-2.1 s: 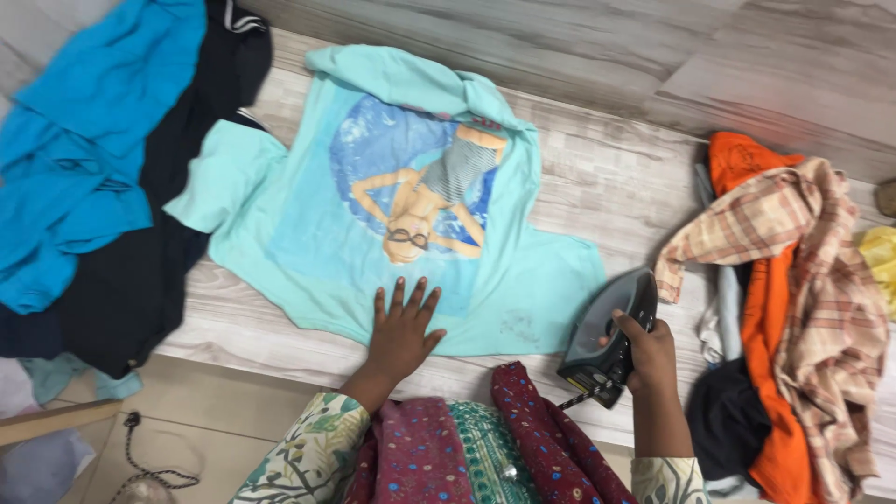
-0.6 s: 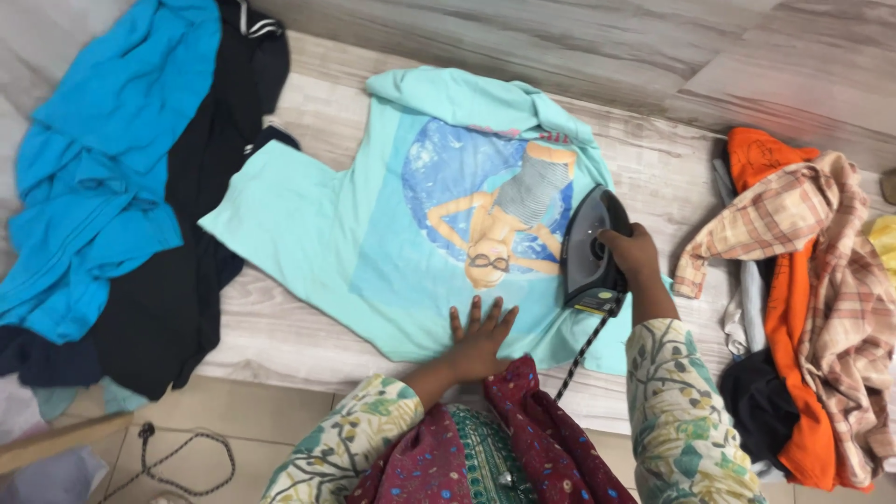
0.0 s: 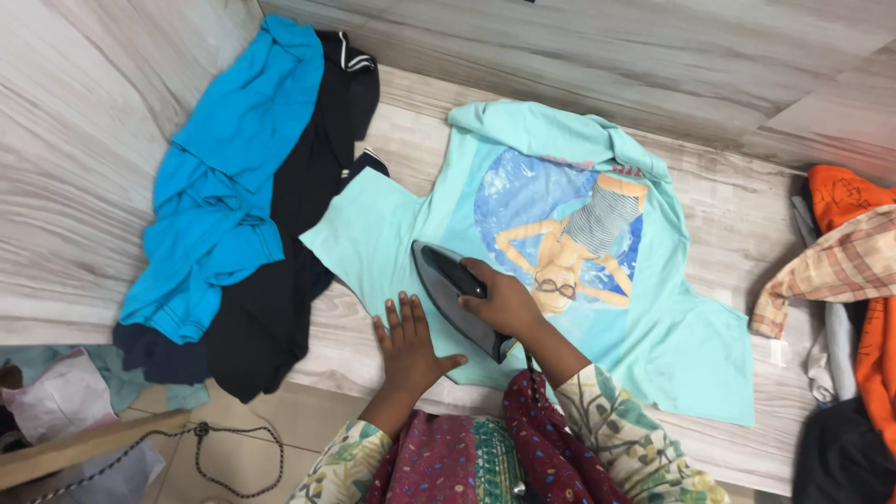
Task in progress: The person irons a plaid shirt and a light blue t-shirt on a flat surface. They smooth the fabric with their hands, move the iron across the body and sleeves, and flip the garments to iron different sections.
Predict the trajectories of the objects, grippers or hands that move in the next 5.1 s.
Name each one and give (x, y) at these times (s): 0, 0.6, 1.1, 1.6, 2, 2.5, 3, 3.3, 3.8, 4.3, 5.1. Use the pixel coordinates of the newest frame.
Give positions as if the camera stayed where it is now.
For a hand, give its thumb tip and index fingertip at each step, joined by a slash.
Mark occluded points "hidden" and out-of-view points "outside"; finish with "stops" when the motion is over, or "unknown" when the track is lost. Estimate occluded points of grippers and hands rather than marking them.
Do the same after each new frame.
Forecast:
light blue printed t-shirt: (546, 252) (536, 264) (596, 266) (610, 258) (594, 253) (590, 253) (589, 246) (587, 249) (582, 249) (593, 251) (581, 280)
black and grey electric iron: (462, 298) (570, 246) (617, 280) (491, 292) (480, 269) (488, 263) (471, 266) (495, 246) (467, 267) (497, 230) (681, 393)
left hand: (465, 360)/(414, 297) (499, 377)/(471, 309) (482, 339)/(466, 283) (466, 335)/(456, 301) (458, 289)/(429, 246) (451, 295)/(413, 223) (451, 290)/(400, 226) (450, 293)/(400, 229) (448, 296)/(398, 229) (446, 296)/(394, 230) (473, 307)/(455, 266)
right hand: (467, 299)/(473, 257) (572, 235)/(592, 209) (617, 293)/(642, 258) (509, 295)/(497, 256) (499, 268)/(490, 231) (500, 254)/(497, 220) (487, 263)/(486, 225) (504, 240)/(511, 210) (484, 263)/(482, 232) (506, 227)/(513, 198) (701, 397)/(731, 380)

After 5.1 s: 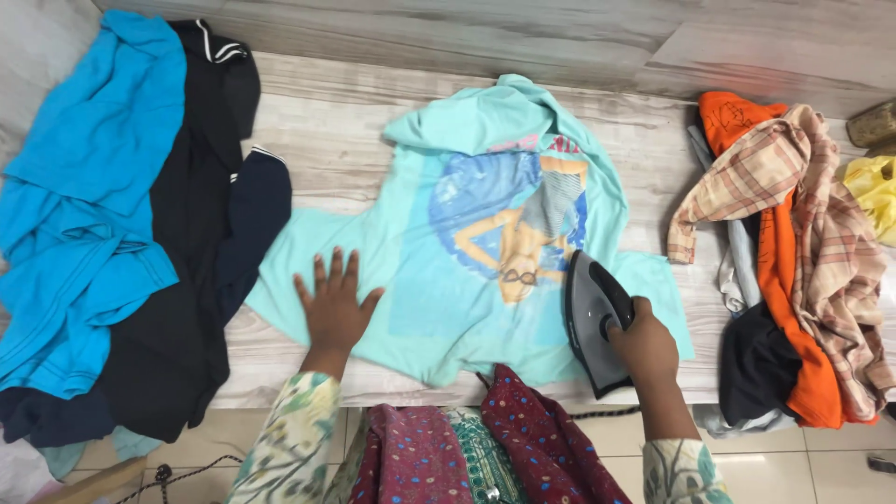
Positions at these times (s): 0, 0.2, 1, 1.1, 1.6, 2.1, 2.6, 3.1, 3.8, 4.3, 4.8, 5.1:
light blue printed t-shirt: (483, 238) (477, 244) (474, 236) (477, 238) (470, 237) (457, 248) (475, 262) (470, 262) (456, 184) (471, 211) (452, 213) (453, 215)
black and grey electric iron: (599, 322) (602, 325) (477, 273) (522, 267) (640, 279) (686, 279) stops
left hand: (383, 290)/(355, 253) (370, 316)/(338, 284) (370, 242)/(365, 213) (370, 241)/(364, 212) (363, 248)/(355, 220) (360, 276)/(341, 247) (376, 324)/(365, 311) (357, 165)/(359, 185) (331, 60)/(298, 27) (411, 134)/(387, 98) (355, 90)/(331, 57) (402, 160)/(372, 115)
right hand: (609, 323)/(634, 300) (610, 333)/(632, 308) (479, 275)/(486, 231) (523, 267)/(535, 227) (643, 278)/(666, 245) (592, 277)/(610, 240) (575, 363)/(590, 316) (528, 158)/(534, 154) (612, 45)/(628, 34) (549, 146)/(583, 115) (521, 141)/(546, 111) (527, 190)/(552, 150)

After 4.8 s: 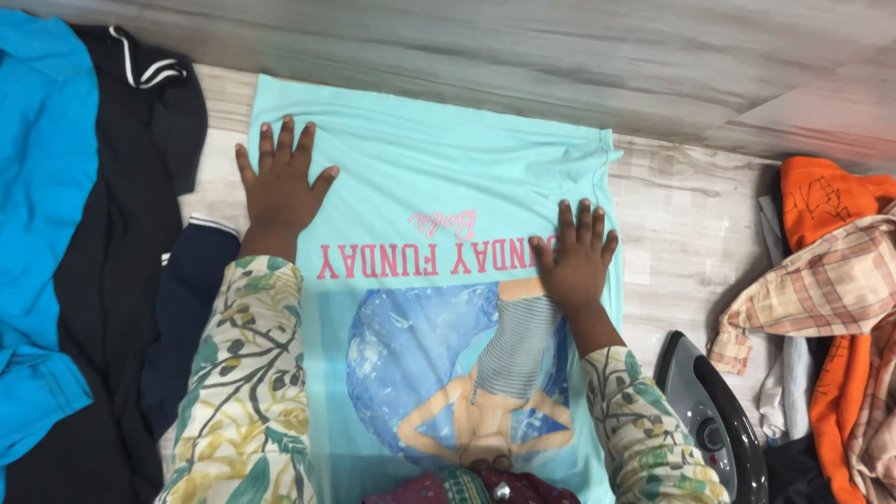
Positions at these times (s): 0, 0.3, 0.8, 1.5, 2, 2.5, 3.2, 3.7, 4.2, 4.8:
light blue printed t-shirt: (448, 294) (449, 303) (455, 323) (462, 356) (450, 338) (450, 336) (450, 347) (451, 352) (439, 323) (450, 319)
black and grey electric iron: (708, 420) (708, 420) (708, 420) (732, 428) (602, 342) (611, 256) (613, 260) (354, 376) (306, 250) (325, 200)
left hand: (337, 169)/(309, 125) (390, 256)/(355, 206) (367, 393)/(340, 356) (601, 499)/(619, 452) (582, 490)/(592, 476) (584, 496)/(596, 485) (565, 490)/(571, 491) (325, 361)/(284, 333) (320, 358)/(292, 328) (325, 187)/(315, 147)
right hand: (532, 241)/(566, 204) (535, 297)/(568, 254) (562, 403)/(600, 367) (744, 419)/(755, 386) (601, 311)/(616, 283) (607, 217)/(619, 192) (610, 233)/(635, 190) (383, 345)/(349, 301) (356, 218)/(345, 166) (376, 202)/(382, 165)

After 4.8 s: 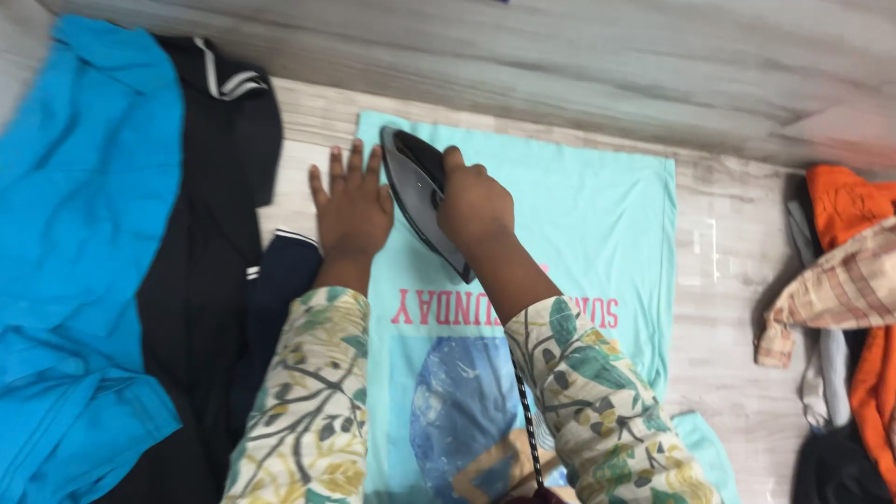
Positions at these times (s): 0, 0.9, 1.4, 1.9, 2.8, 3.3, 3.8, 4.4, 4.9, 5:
light blue printed t-shirt: (511, 322) (520, 321) (494, 338) (505, 340) (510, 361) (529, 362) (859, 202) (550, 296) (556, 334) (552, 328)
black and grey electric iron: (426, 200) (651, 248) (512, 273) (627, 294) (738, 353) (753, 351) stops
left hand: (385, 187)/(375, 145) (384, 184)/(365, 145) (389, 230)/(379, 193) (440, 271)/(415, 230) (436, 359)/(401, 334) (481, 345)/(444, 323) (846, 255)/(857, 186) (500, 425)/(487, 351) (463, 430)/(454, 411) (426, 366)/(391, 340)
right hand: (450, 202)/(455, 163) (656, 243)/(690, 222) (524, 283)/(537, 225) (642, 302)/(678, 259) (776, 371)/(805, 329) (626, 336)/(623, 317) outside (650, 371)/(663, 330) outside (700, 430)/(676, 429)

